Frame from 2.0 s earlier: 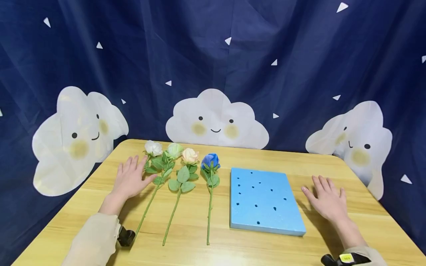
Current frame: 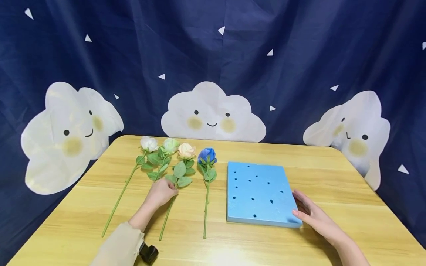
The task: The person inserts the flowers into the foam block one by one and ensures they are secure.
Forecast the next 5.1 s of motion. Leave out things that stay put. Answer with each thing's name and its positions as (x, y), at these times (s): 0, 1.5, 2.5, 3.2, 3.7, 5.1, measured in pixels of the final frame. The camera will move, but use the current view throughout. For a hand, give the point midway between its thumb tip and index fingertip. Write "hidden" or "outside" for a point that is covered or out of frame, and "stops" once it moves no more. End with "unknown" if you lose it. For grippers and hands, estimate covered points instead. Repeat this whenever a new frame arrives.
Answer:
peach rose with leafy stem: (180, 180) (186, 153) (217, 132) (234, 123) (237, 122) (239, 127)
left hand: (172, 194) (186, 168) (217, 150) (233, 140) (236, 138) (237, 151)
right hand: (293, 201) (294, 206) stops

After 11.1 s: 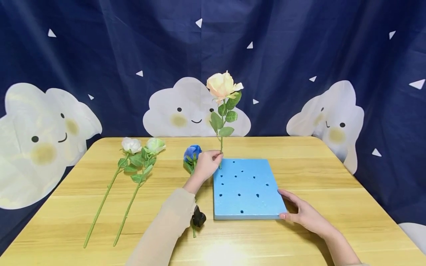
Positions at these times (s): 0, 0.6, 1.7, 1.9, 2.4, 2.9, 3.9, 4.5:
peach rose with leafy stem: (223, 121) (227, 121) (224, 127) (224, 127) (229, 128) (225, 125) (226, 122) (219, 119)

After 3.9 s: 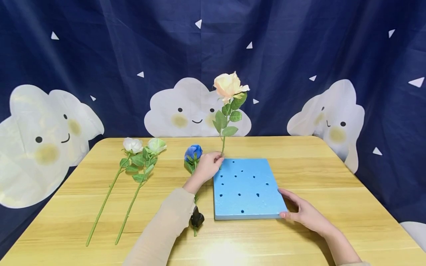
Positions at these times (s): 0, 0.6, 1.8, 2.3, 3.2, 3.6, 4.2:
left hand: (222, 159) (220, 159) (220, 155) (220, 155) (212, 152) (199, 156) (192, 179)

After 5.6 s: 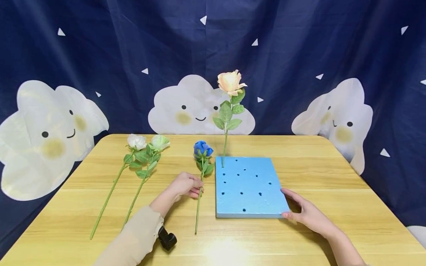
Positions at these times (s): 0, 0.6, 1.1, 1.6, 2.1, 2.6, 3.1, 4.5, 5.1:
blue rose with leafy stem: (202, 176) (192, 161) (199, 138) (224, 123) (242, 121) (249, 121) (250, 122) stops
left hand: (201, 186) (192, 171) (201, 154) (226, 142) (242, 140) (247, 139) (248, 138) (249, 144) (250, 143)

